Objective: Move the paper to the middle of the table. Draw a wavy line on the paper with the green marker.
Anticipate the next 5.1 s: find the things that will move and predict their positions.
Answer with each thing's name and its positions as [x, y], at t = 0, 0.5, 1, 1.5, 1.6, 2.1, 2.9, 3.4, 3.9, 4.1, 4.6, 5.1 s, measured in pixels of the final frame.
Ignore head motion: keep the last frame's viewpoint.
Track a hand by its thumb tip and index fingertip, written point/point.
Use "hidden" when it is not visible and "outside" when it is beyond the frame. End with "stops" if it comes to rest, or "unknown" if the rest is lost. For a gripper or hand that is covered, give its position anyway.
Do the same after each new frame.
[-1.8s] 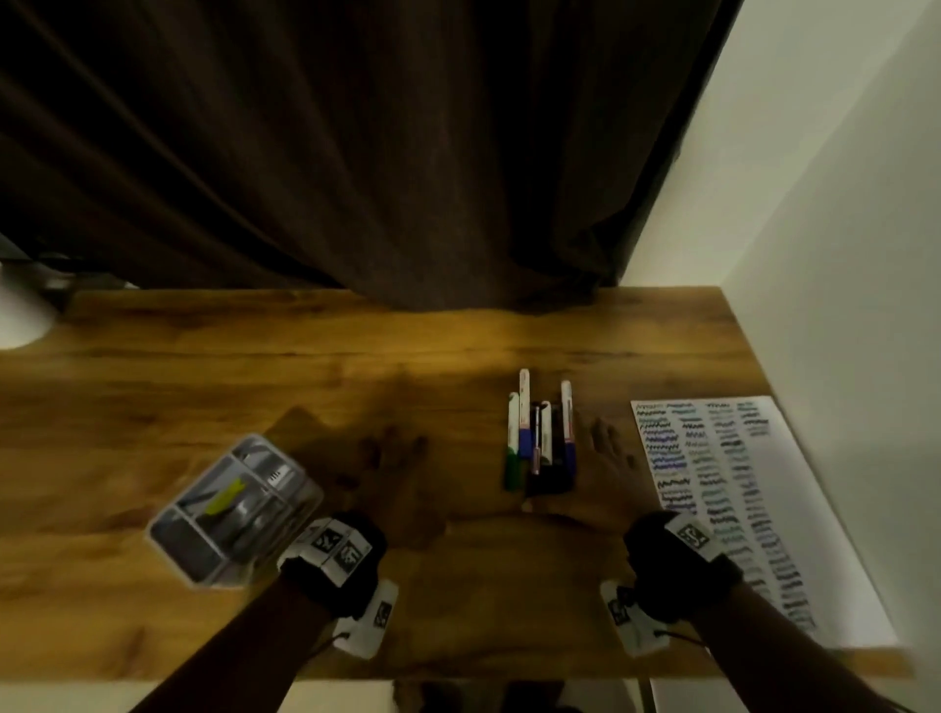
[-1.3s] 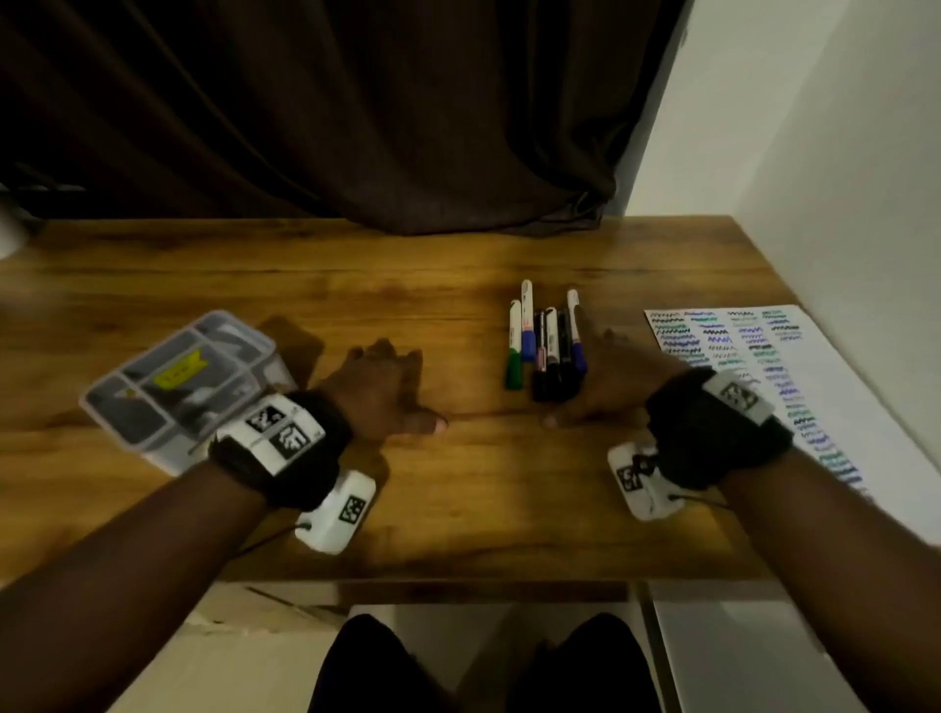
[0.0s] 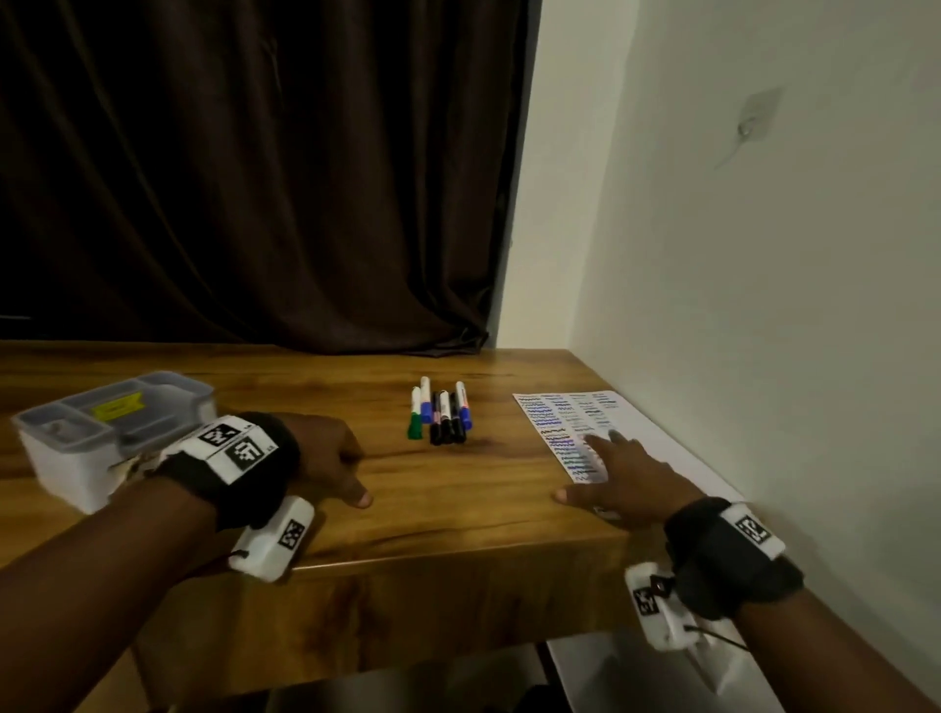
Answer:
white paper with wavy lines: [610, 441] [625, 435] [350, 342] [326, 480] [337, 477] [347, 471] [358, 475] stops
green marker with white barrel: [415, 413] [415, 413] [415, 413] [415, 413] [415, 413] [415, 413] [415, 413] [410, 385] [369, 314] [360, 315] [363, 336] [364, 339]
green marker cap: [415, 428] [415, 428] [415, 428] [415, 428] [415, 428] [415, 428] [415, 428] [425, 401] [327, 326] [318, 321] [330, 330] [325, 333]
left hand: [377, 501]/[359, 456] [425, 406]/[421, 383] [265, 312]/[256, 316] [243, 469]/[239, 402] [254, 469]/[260, 422] [272, 477]/[268, 445] [333, 372]/[330, 360] [327, 341]/[329, 335] [332, 331]/[334, 326] [325, 327]/[322, 318] [332, 336]/[341, 325] [323, 339]/[333, 324]
right hand: [548, 489]/[585, 431] [617, 447]/[627, 449] [364, 432]/[360, 404] [280, 534]/[310, 510] [305, 538]/[331, 499] [325, 546]/[340, 489] [403, 397]/[427, 396] [403, 389]/[419, 388] [353, 318]/[346, 315] [383, 295]/[406, 272] [337, 332]/[335, 330] [334, 333]/[330, 324]

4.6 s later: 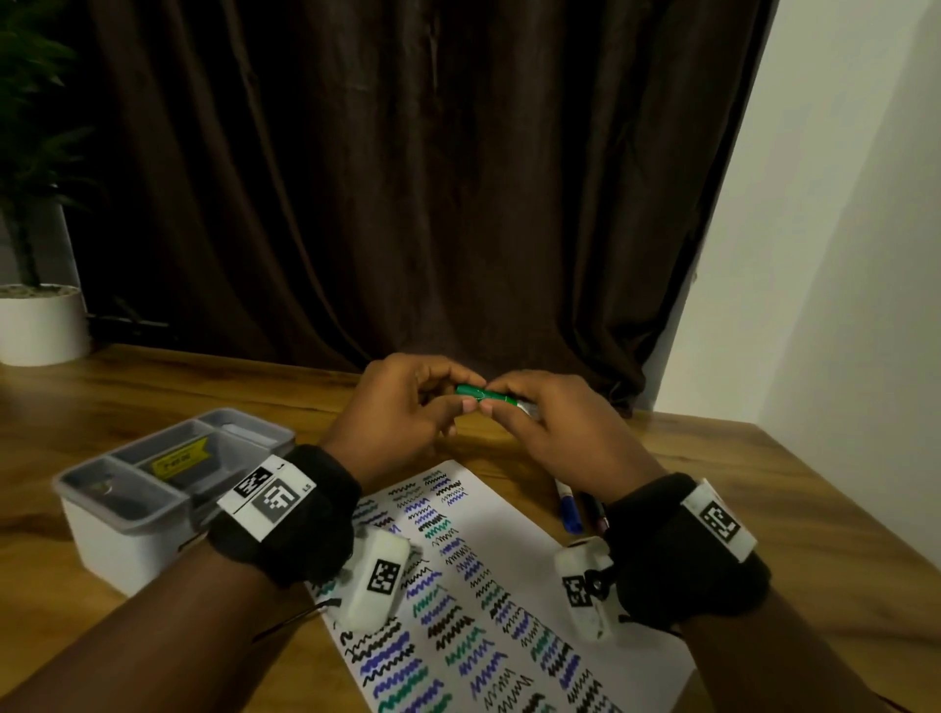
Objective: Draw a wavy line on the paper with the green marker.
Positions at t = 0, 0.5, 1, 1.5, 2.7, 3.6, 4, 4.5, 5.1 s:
green marker with white barrel: [512, 401] [512, 408] [533, 447] [518, 428] [491, 458] [494, 457] [496, 456] [501, 455] [507, 452]
green marker cap: [470, 393] [464, 396] [432, 439] [434, 471] stops
left hand: [472, 401]/[486, 386] [459, 402]/[474, 384] [432, 435]/[436, 436] [425, 474]/[432, 471] [434, 466]/[436, 467] stops
right hand: [481, 398]/[476, 390] [479, 401]/[470, 381] [518, 407]/[504, 378] [485, 420]/[467, 433] [475, 477]/[469, 480] [480, 472]/[475, 479] [481, 469]/[477, 474] [486, 468]/[482, 473] [487, 468]/[486, 471]

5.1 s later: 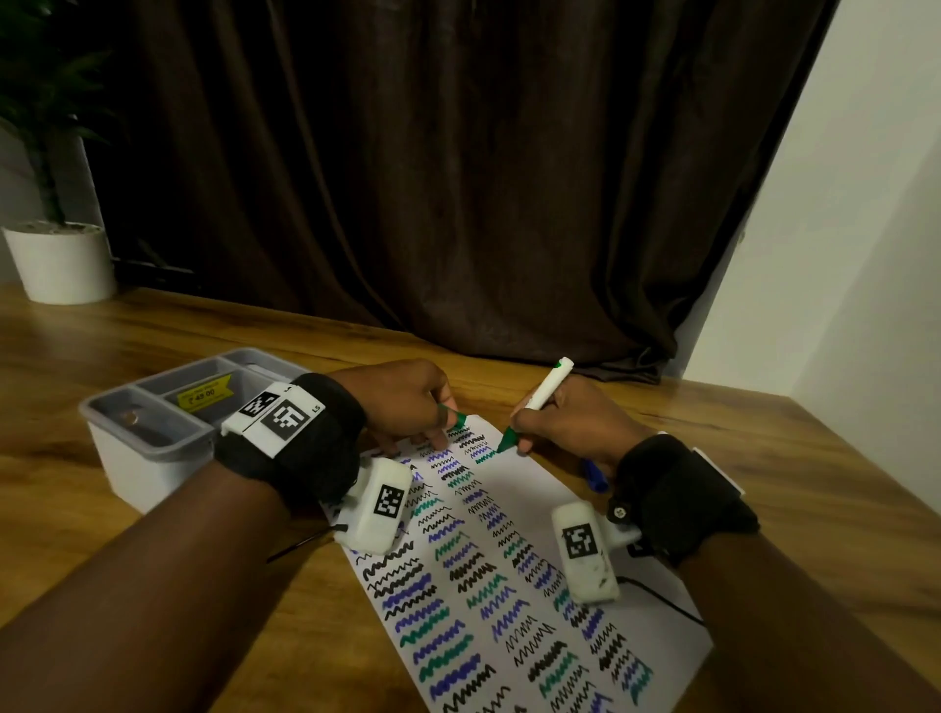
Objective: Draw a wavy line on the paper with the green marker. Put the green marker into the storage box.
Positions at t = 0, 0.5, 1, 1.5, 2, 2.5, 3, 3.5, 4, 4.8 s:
green marker with white barrel: [535, 404] [580, 342] [559, 340] [529, 348] [511, 330] [472, 318] [109, 272] [126, 403] [106, 404] [106, 404]
green marker cap: [459, 419] [467, 334] [481, 341] [462, 345] [447, 332] [435, 281] [54, 182] [107, 368] [82, 366] [82, 366]
blue marker with white barrel: [593, 472] [593, 472] [593, 472] [593, 472] [593, 472] [593, 472] [593, 472] [593, 472] [593, 472] [590, 450]
left hand: [455, 418]/[456, 417] [471, 338]/[472, 333] [481, 348]/[488, 339] [509, 340]/[520, 353] [484, 326]/[494, 346] [464, 289]/[462, 291] [113, 189]/[104, 237] [138, 332]/[111, 343] [550, 297]/[561, 290] [493, 425]/[483, 427]
right hand: [512, 422]/[510, 425] [557, 336]/[540, 337] [549, 332]/[537, 333] [517, 354]/[513, 342] [505, 373]/[502, 367] [492, 428]/[488, 439] [496, 454]/[488, 459] [494, 459]/[483, 453] [603, 377]/[606, 389] [581, 450]/[610, 458]

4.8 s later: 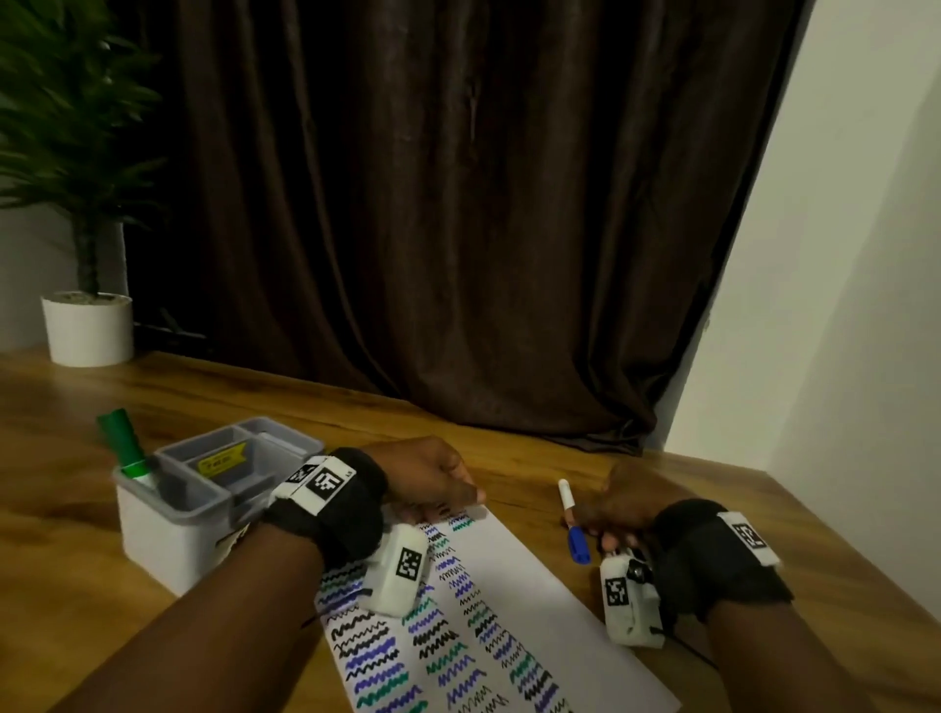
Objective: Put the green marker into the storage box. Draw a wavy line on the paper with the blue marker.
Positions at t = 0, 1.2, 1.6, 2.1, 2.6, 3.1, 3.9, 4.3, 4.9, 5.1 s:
blue marker with white barrel: [572, 520] [522, 425] [532, 431] [551, 436] [527, 474] [543, 479] [521, 494] [520, 501] stops
left hand: [483, 495]/[474, 496] [502, 434]/[515, 454] [505, 429]/[506, 460] [470, 472]/[450, 460] [443, 522]/[430, 518] [468, 524]/[455, 525] [423, 504]/[437, 508] [438, 504]/[450, 495] stops
right hand: [565, 521]/[592, 529] [539, 414]/[527, 407] [521, 420]/[510, 432] [529, 425]/[517, 442] [507, 475]/[498, 479] [520, 487]/[518, 492] [509, 502]/[500, 504] [504, 510]/[498, 510] stops

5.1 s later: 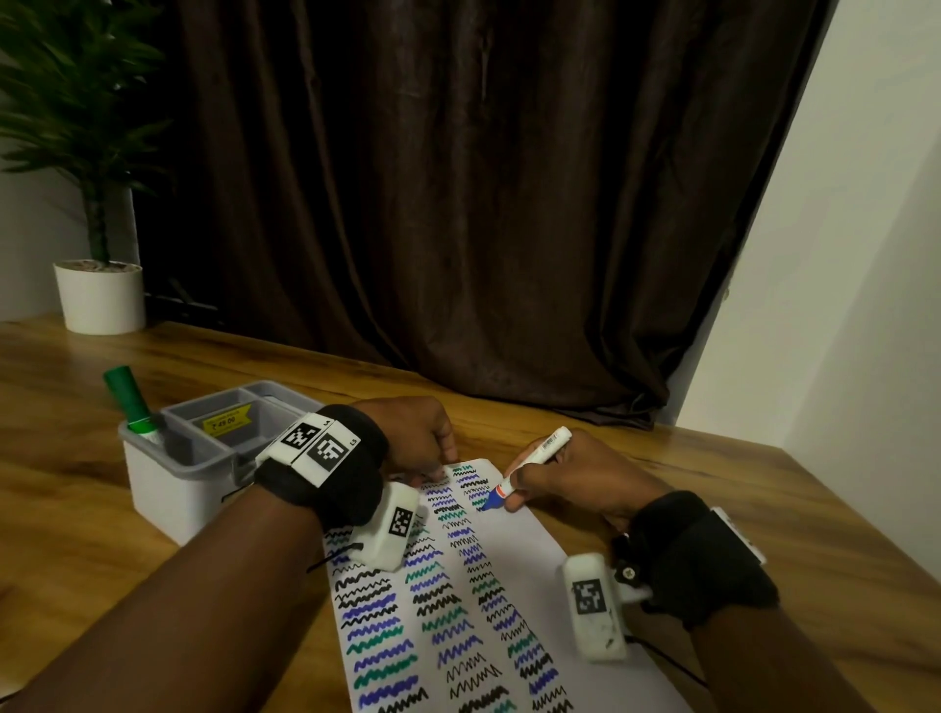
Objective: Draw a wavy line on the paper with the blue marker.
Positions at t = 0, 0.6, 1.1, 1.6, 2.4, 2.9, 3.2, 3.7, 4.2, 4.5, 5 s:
blue marker with white barrel: [526, 468] [531, 462] [531, 466] [535, 463] [542, 460] [586, 393] [580, 378] [559, 381] [534, 385] [534, 385] [466, 307]
blue marker cap: hidden hidden hidden hidden hidden [469, 404] [479, 371] [504, 382] [477, 373] [479, 374] [411, 291]
left hand: [446, 474]/[456, 461] [447, 485]/[458, 470] [447, 488]/[458, 469] [448, 485]/[458, 467] [446, 486]/[457, 469] [478, 428]/[478, 378] [482, 375]/[483, 365] [496, 389]/[506, 370] [510, 379]/[514, 386] [506, 377]/[512, 382] [434, 297]/[437, 298]
right hand: [513, 478]/[508, 479] [516, 471]/[511, 473] [517, 477]/[512, 478] [520, 473]/[518, 473] [526, 470]/[523, 477] [571, 389]/[559, 386] [577, 369]/[556, 367] [560, 374]/[552, 370] [532, 394]/[526, 376] [531, 393]/[532, 369] [503, 478]/[501, 482]

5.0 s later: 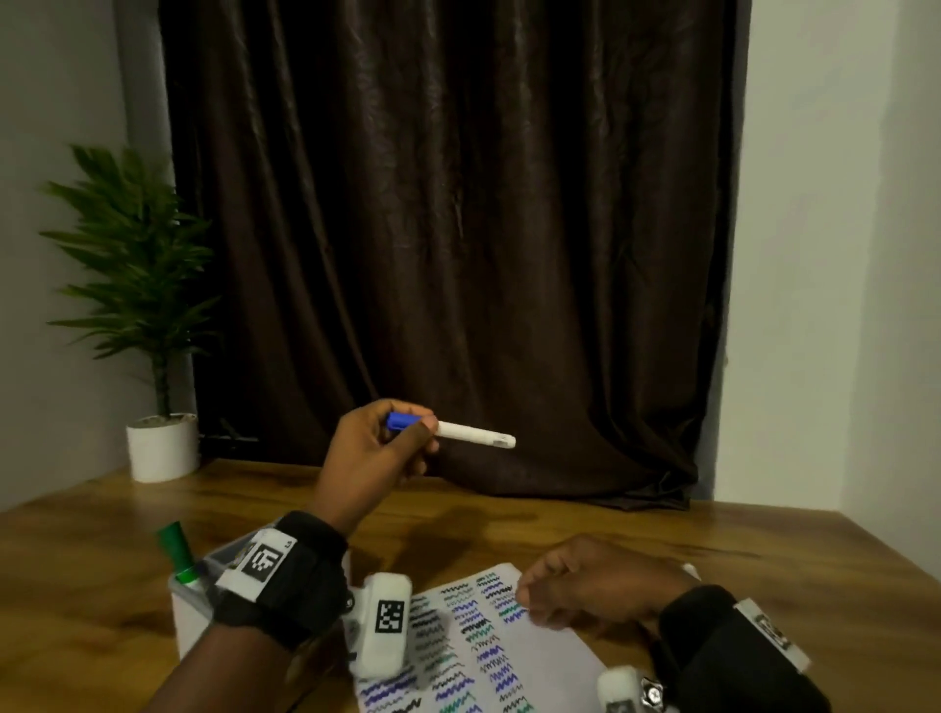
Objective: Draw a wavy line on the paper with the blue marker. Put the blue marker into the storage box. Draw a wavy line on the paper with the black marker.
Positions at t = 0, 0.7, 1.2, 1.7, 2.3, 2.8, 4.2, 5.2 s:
blue marker with white barrel: [450, 431] [148, 531] [197, 581] stops
blue marker cap: [403, 422] [117, 478] [180, 562] stops
black marker: hidden hidden hidden [643, 601] [640, 625] [614, 558] [558, 490] [546, 567]
left hand: [427, 422]/[430, 421] [163, 480]/[151, 490] [200, 513]/[190, 493] [467, 475]/[462, 469] [501, 503]/[500, 500] [512, 518]/[513, 518] [532, 497]/[539, 525] [454, 597]/[482, 581]
right hand: [514, 589]/[517, 593] [520, 612]/[522, 617] [521, 611]/[522, 616] [634, 539]/[644, 548] [623, 622]/[651, 603] [611, 554]/[624, 573] [538, 506]/[528, 499] [534, 586]/[530, 583]

